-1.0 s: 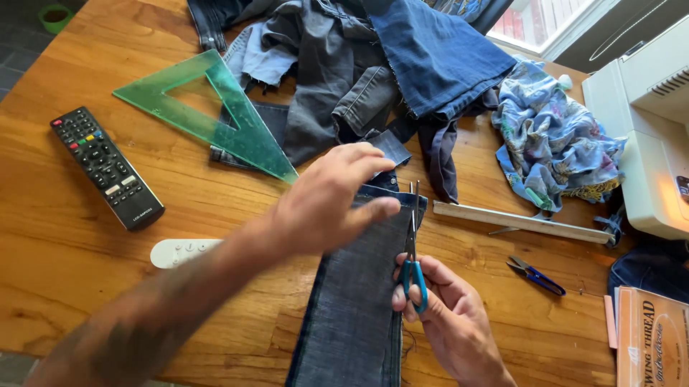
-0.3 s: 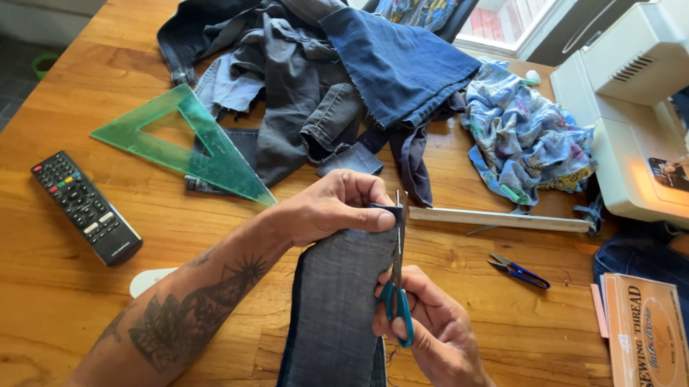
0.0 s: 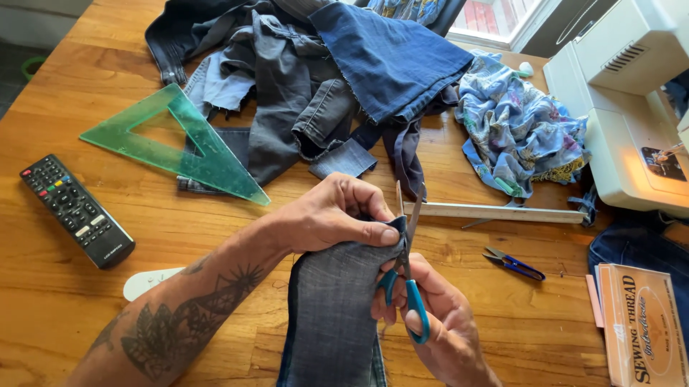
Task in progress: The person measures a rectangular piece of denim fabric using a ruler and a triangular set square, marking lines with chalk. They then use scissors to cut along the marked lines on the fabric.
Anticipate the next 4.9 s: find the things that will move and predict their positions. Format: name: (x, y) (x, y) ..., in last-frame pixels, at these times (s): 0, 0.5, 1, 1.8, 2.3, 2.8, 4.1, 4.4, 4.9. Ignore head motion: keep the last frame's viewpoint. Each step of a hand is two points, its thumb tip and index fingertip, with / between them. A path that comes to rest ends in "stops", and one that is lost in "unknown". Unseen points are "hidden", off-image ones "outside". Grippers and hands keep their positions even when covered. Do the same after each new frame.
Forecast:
teal-handled scissors: (406, 261) (440, 252) (412, 259) (414, 282) (459, 278) stops
rectangular denim piece: (334, 312) (343, 313) (326, 301) (330, 266) (354, 158) hidden (342, 302) (342, 300) (333, 278)
narrow denim seam strip: (378, 363) (378, 363) (378, 363) (378, 363) (378, 363) (421, 383) outside stops
small white remote: (151, 284) (151, 284) (151, 284) (151, 284) (151, 284) (151, 284) (151, 284) (139, 292) (138, 292)
left hand: (391, 238)/(383, 234) (394, 238)/(395, 232) (344, 187)/(356, 180) (319, 166)/(346, 144) (382, 66)/(393, 70) unknown
right hand: (413, 315)/(382, 267) (433, 304)/(421, 254) (419, 290)/(421, 272) (394, 310)/(396, 258) (344, 228)/(347, 218) (375, 256)/(396, 276) (383, 320)/(402, 256) (405, 294)/(441, 245) (417, 265)/(420, 252)

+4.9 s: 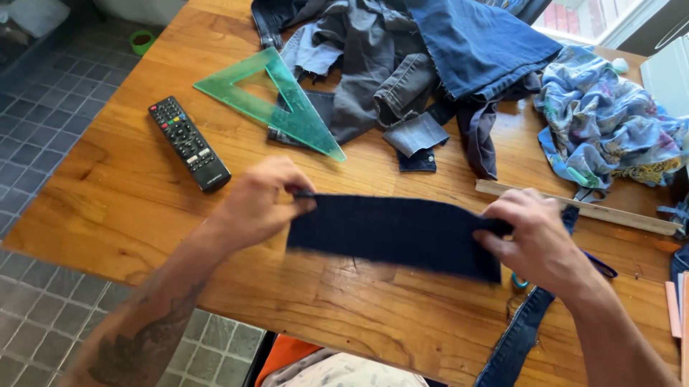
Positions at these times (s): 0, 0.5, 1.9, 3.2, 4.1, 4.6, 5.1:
rectangular denim piece: (395, 233) (394, 233) (379, 263) (379, 228) (373, 235) (362, 245) (362, 245)
narrow denim seam strip: (527, 317) (527, 317) (527, 317) (582, 294) (555, 256) stops
left hand: (313, 208)/(312, 201) (296, 251)/(308, 246) (306, 229)/(307, 206) (319, 216)/(322, 177) (313, 165)/(315, 158) (374, 101)/(382, 78) (346, 173)/(341, 142)
right hand: (476, 237)/(481, 225) (499, 255)/(474, 238) (468, 256)/(474, 239) (560, 212)/(564, 212) (461, 277)/(470, 267) (453, 289)/(455, 280) (389, 233)/(388, 210)

